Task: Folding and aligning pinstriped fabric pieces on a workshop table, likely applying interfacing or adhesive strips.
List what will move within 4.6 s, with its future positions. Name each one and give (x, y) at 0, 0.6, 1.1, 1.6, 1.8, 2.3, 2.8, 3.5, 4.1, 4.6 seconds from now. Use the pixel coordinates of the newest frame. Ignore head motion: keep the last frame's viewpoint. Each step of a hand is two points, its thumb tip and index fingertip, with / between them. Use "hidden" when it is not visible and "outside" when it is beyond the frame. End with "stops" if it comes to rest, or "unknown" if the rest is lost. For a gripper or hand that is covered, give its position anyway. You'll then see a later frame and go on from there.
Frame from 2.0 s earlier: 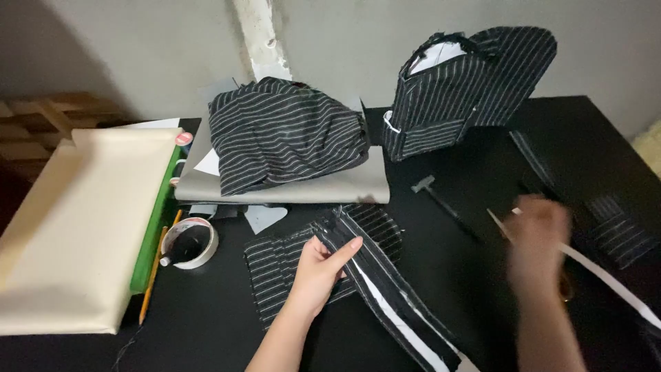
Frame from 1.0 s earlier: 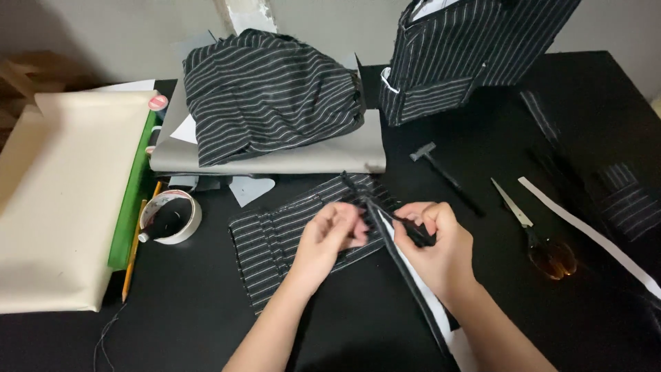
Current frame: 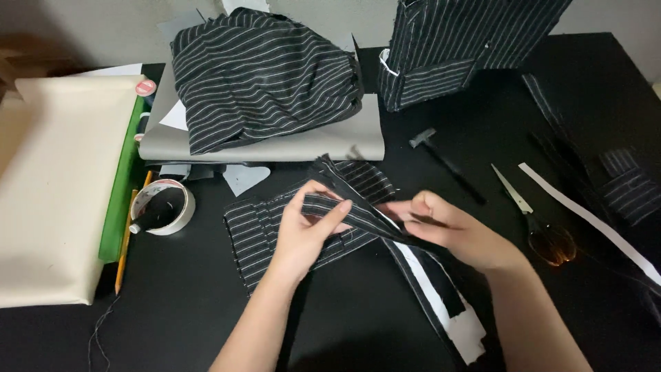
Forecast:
long pinstriped fabric strip with zipper and white backing: (405, 248) (393, 268) (395, 265) (394, 267) (397, 268) (399, 266) (399, 269) (397, 268) (400, 267) (389, 258)
left hand: (351, 206)/(337, 194) (362, 222)/(355, 206) (357, 205)/(354, 200) (354, 206)/(343, 210) (354, 206)/(349, 196) (365, 215)/(369, 209) (364, 206)/(370, 223) (362, 218)/(367, 215) (369, 216)/(372, 211) (354, 203)/(330, 230)
right hand: (411, 223)/(429, 224) (380, 241)/(416, 225) (387, 227)/(416, 223) (377, 237)/(420, 220) (374, 239)/(419, 218) (374, 237)/(419, 217) (379, 231)/(421, 218) (374, 236)/(419, 222) (383, 228)/(425, 215) (542, 176)/(513, 191)

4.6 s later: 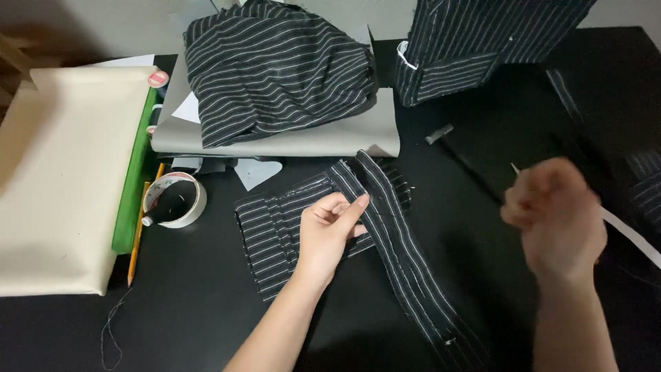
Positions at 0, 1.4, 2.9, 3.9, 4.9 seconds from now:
long pinstriped fabric strip with zipper and white backing: (401, 256) (400, 250) (412, 227) (429, 244) (410, 216)
left hand: (365, 198)/(340, 226) (372, 204)/(351, 236) (371, 226)/(384, 214) (387, 239)/(399, 235) (374, 214)/(386, 211)
right hand: (569, 174)/(535, 189) (402, 232)/(399, 238) (395, 251)/(397, 250) (427, 295)/(425, 289) (393, 226)/(397, 232)

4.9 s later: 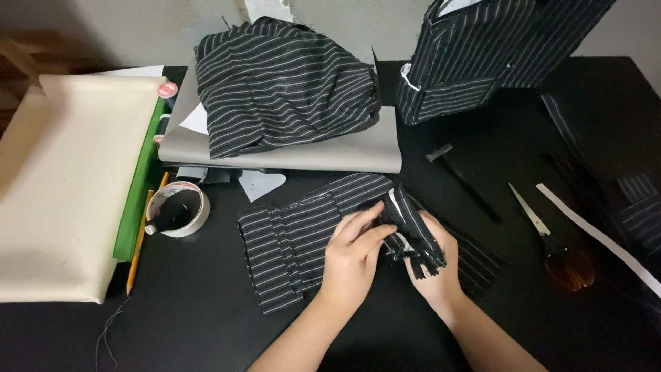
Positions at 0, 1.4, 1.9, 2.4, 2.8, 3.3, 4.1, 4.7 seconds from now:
long pinstriped fabric strip with zipper and white backing: (415, 232) (405, 218) (416, 225) (418, 231) (415, 231) (402, 226) (380, 211) (389, 283)
left hand: (380, 230)/(393, 227) (374, 217)/(380, 218) (375, 226)/(386, 213) (381, 232)/(392, 224) (370, 228)/(388, 220) (359, 234)/(378, 213) (326, 194)/(309, 219) (376, 231)/(380, 221)
right hand: (397, 242)/(401, 248) (391, 233)/(390, 226) (392, 240)/(397, 222) (397, 243)/(398, 226) (393, 243)/(393, 224) (385, 245)/(380, 241) (394, 332)/(396, 319) (395, 235)/(385, 232)

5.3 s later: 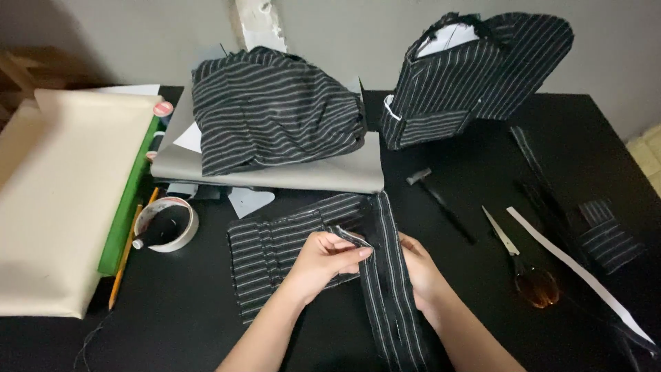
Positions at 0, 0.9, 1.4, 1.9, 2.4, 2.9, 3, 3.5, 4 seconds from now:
long pinstriped fabric strip with zipper and white backing: (390, 289) (393, 298) (377, 294) (376, 298) (376, 302) (369, 305) (367, 304) (369, 293) (368, 295)
left hand: (368, 254)/(374, 248) (380, 264)/(378, 253) (366, 243)/(374, 238) (363, 243)/(358, 258) (361, 244)/(351, 258) (361, 250)/(354, 266) (360, 251)/(345, 266) (362, 240)/(369, 235) (357, 235)/(361, 239)
right hand: (380, 244)/(382, 250) (381, 247)/(379, 241) (433, 206)/(422, 212) (525, 200)/(517, 204) (593, 222)/(585, 223) (611, 234)/(604, 234) (620, 236)/(612, 236) (384, 238)/(394, 232) (378, 245)/(413, 241)

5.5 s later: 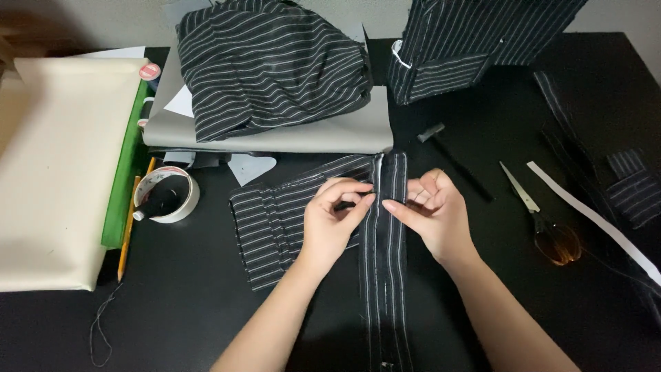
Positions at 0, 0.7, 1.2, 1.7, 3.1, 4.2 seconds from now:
long pinstriped fabric strip with zipper and white backing: (384, 260) (389, 257) (367, 251) (401, 230) (405, 231) (401, 225)
left hand: (369, 198)/(367, 188) (370, 191)/(358, 173) (339, 184)/(336, 162) (361, 187)/(354, 184) (363, 186)/(362, 185) (331, 176)/(327, 196)
right hand: (386, 205)/(425, 196) (403, 216)/(404, 218) (374, 233)/(397, 219) (395, 207)/(422, 201) (438, 183)/(456, 180) (596, 168)/(593, 162)

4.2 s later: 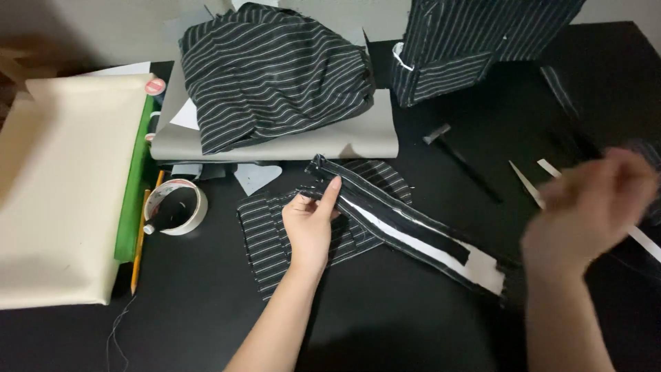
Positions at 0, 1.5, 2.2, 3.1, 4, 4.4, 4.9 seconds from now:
long pinstriped fabric strip with zipper and white backing: (408, 230) (403, 211) (396, 185) (383, 175) (383, 171) stops
left hand: (336, 183)/(333, 203) (368, 197)/(361, 197) (388, 227)/(391, 220) (367, 217)/(388, 211) (366, 215)/(387, 203) (365, 209)/(382, 198) (379, 213)/(384, 196)
right hand: (609, 166)/(606, 160) (397, 221)/(388, 218) (399, 227)/(387, 225) (394, 208)/(383, 205) (389, 219)/(383, 201) (392, 214)/(384, 206) (396, 213)/(386, 203)

